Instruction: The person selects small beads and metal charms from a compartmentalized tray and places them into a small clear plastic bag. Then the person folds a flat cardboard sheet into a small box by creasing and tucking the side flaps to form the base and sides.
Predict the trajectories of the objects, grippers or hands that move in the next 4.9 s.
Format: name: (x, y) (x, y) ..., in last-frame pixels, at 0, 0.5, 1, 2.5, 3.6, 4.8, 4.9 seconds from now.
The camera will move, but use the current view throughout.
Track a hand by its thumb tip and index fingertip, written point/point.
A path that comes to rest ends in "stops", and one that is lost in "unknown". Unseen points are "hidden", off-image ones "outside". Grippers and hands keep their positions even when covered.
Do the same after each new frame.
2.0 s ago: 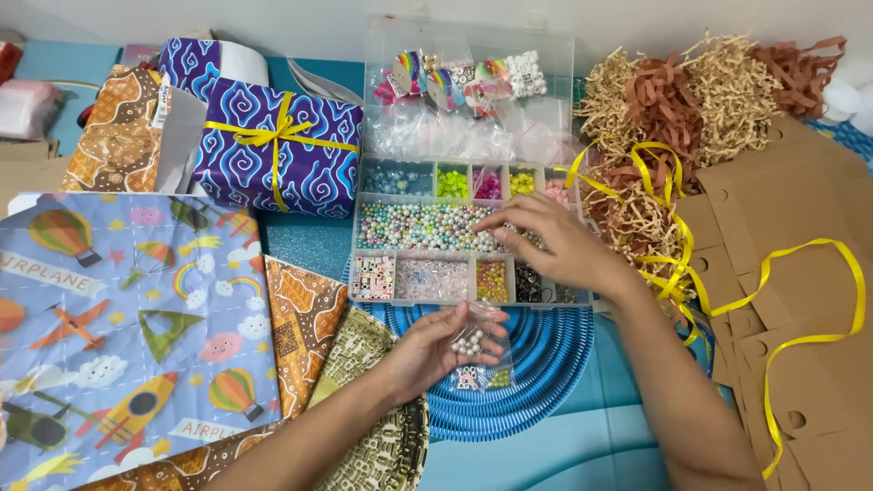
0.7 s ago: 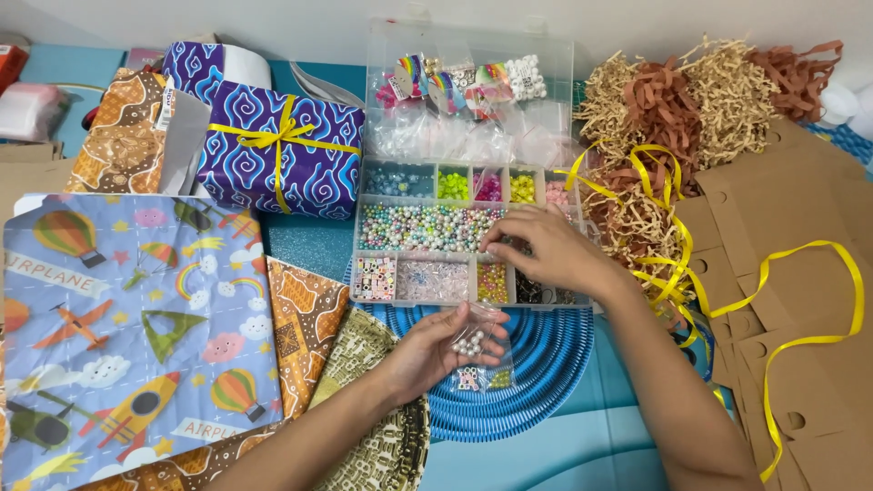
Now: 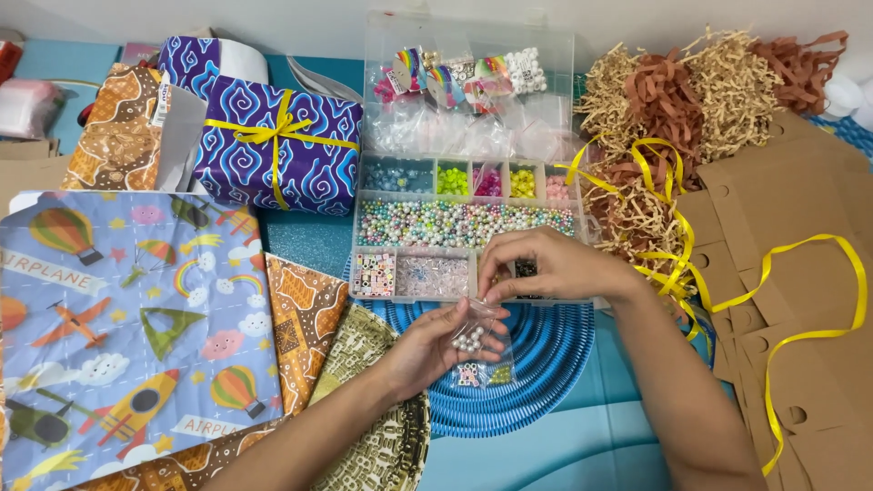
small clear bag of pearl beads: (471, 333) (471, 334) (471, 332) (472, 335) (501, 339) (501, 350) (502, 349)
left hand: (465, 299)/(501, 319) (465, 300)/(501, 321) (466, 300)/(501, 320) (468, 295)/(508, 309) (494, 340)/(491, 336) (491, 339)/(490, 347) (491, 336)/(491, 344)
right hand: (481, 305)/(482, 295) (482, 274)/(476, 271) (503, 244)/(503, 238) (489, 313)/(495, 305) (511, 335)/(511, 306) (503, 338)/(523, 325) (505, 336)/(529, 323)

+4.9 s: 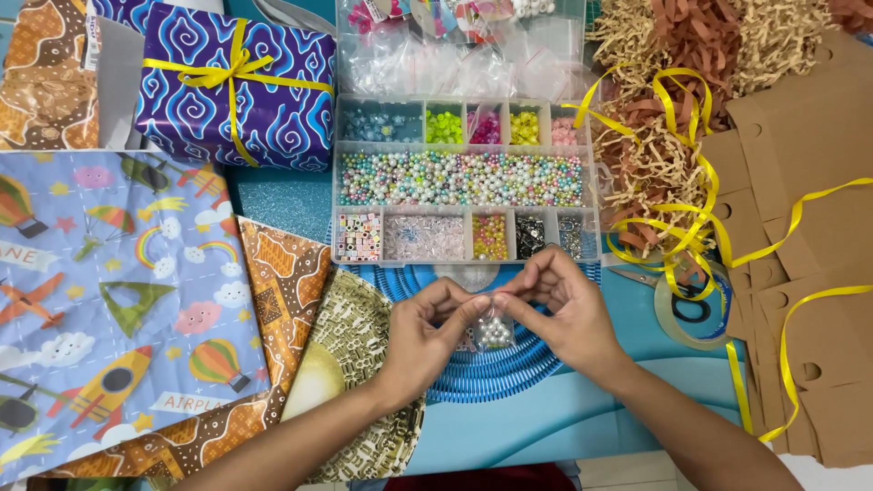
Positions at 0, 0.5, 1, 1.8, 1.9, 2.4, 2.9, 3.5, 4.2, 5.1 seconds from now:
small clear bag of pearl beads: (494, 323) (496, 326) (493, 346) stops
small clear bag for metal clasp: hidden hidden hidden (504, 268) (501, 306) (483, 317) (484, 307) (471, 311) (497, 327) (499, 327)
left hand: (485, 304)/(484, 312) (496, 310)/(479, 319) (470, 293)/(473, 281) (493, 341)/(448, 240) (515, 363)/(486, 249) (525, 356)/(504, 288) (517, 344)/(489, 286) (499, 314)/(477, 294) (492, 316)/(516, 308) (497, 328)/(524, 309)
right hand: (499, 303)/(526, 289) (501, 313)/(513, 305) (505, 293)/(495, 283) (520, 238)/(508, 240) (512, 280)/(502, 283) (512, 294)/(501, 299) (515, 292)/(507, 281) (485, 318)/(483, 307) (510, 302)/(497, 306) (523, 251)/(539, 230)

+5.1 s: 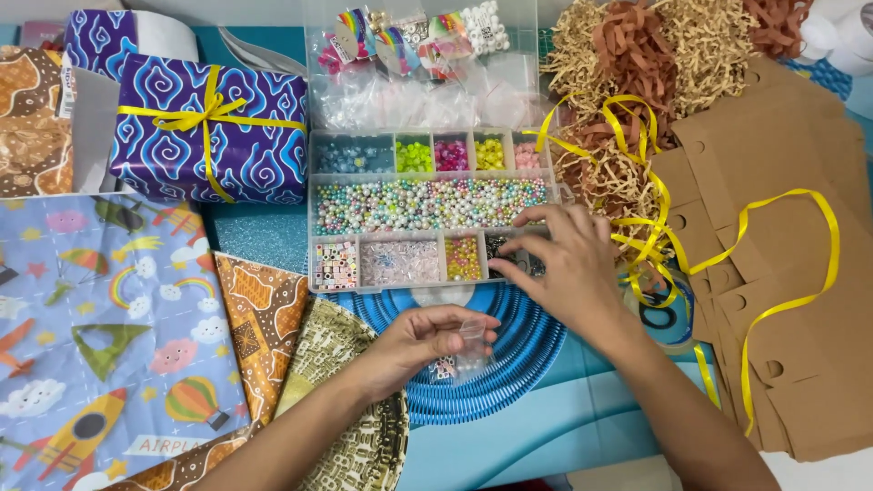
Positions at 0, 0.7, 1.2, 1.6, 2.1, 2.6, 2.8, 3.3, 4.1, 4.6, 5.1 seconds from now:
small metal ring clasp: (499, 259) (488, 330) (482, 354) (477, 345) hidden hidden hidden hidden hidden hidden (469, 349)
left hand: (468, 343)/(495, 323) (468, 359)/(486, 330) (475, 371)/(493, 345) (471, 357)/(491, 340) (468, 346)/(490, 330) (471, 329)/(481, 317) (465, 321)/(477, 311) (462, 316)/(459, 308) (454, 313)/(444, 303) (466, 325)/(431, 299) (473, 329)/(435, 311)
right hand: (491, 268)/(506, 247) (494, 327)/(492, 325) (483, 347)/(483, 342) (496, 347)/(486, 329) (476, 343)/(474, 334) (484, 321)/(478, 311) (476, 334)/(477, 315) (487, 307)/(484, 306) (485, 319)/(499, 288) (477, 328)/(500, 299) (481, 322)/(507, 300)

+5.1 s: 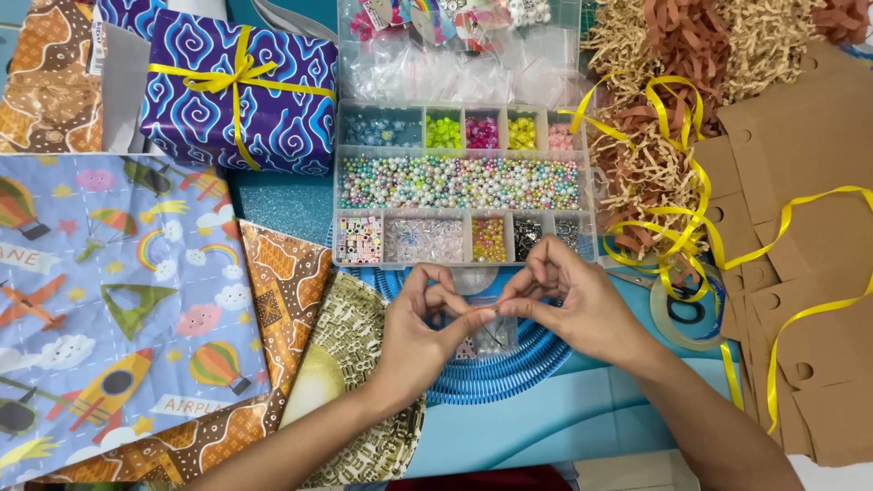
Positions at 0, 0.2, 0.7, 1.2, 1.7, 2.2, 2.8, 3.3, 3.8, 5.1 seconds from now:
small empty clear zip bag: hidden hidden hidden (545, 66) (546, 75) (549, 64) (508, 89) (467, 298) (481, 302) (474, 327)
left hand: (497, 315)/(459, 294) (484, 308)/(468, 293) (459, 301)/(457, 293) (465, 315)/(469, 311) (467, 313)/(469, 308) (474, 316)/(475, 309) (474, 302)/(475, 281) (489, 335)/(501, 267) (487, 330)/(497, 267) (509, 340)/(492, 314)
right hand: (505, 308)/(534, 287) (503, 313)/(529, 289) (483, 316)/(479, 310) (541, 84)/(545, 68) (568, 91)/(555, 78) (560, 52)/(597, 5) (506, 96)/(510, 95) (499, 315)/(494, 313) (503, 316)/(488, 300) (497, 332)/(497, 323)

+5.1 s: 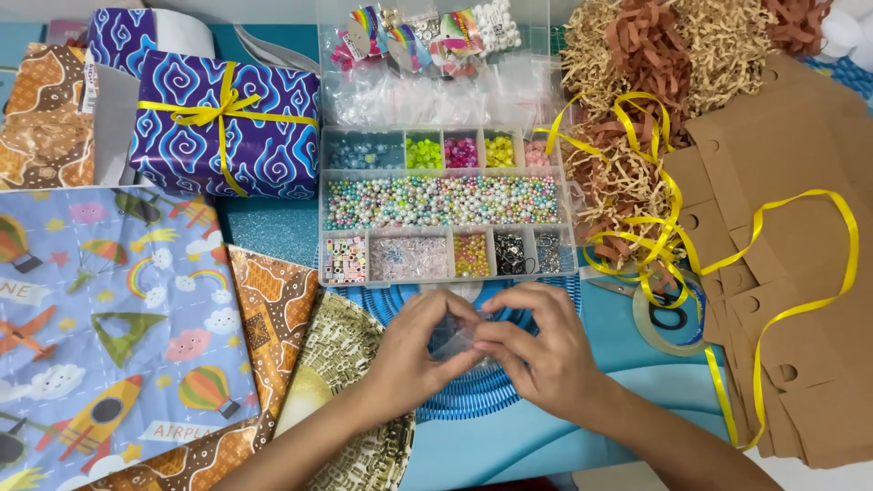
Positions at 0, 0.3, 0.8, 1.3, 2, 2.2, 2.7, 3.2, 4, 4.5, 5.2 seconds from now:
small empty clear zip bag: (457, 338) (469, 346) (468, 342) (469, 353) (465, 340) stops
left hand: (492, 350)/(474, 325) (470, 331)/(502, 338) (469, 345)/(490, 335) (466, 344)/(503, 338) (450, 329)/(491, 329) stops
right hand: (479, 343)/(479, 334) (494, 331)/(489, 333) (483, 345)/(480, 338) (586, 196)/(594, 195) (566, 249)/(551, 260) (566, 265)/(550, 268) (559, 253)/(550, 248) (555, 252)/(548, 252) (555, 245)/(556, 256) (563, 245)/(561, 255) (549, 259)/(552, 258)

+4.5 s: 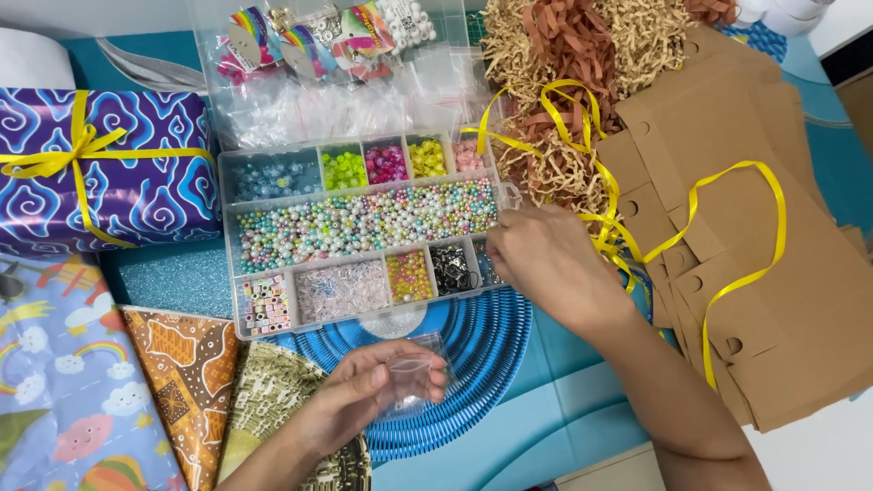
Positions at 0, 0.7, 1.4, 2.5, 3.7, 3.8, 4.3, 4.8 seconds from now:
small empty clear zip bag: (409, 383) (408, 383) (407, 385) (383, 365) (395, 367) stops
left hand: (389, 373)/(440, 365) (387, 372)/(440, 361) (392, 374)/(441, 362) (359, 359)/(417, 342) (372, 357)/(427, 346) stops
right hand: (506, 248)/(505, 259) (493, 263)/(495, 263) (488, 246)/(494, 257) (499, 243)/(510, 253) (513, 246)/(492, 251) (511, 243)/(491, 242) (507, 255)/(482, 269) (508, 252)/(493, 246)

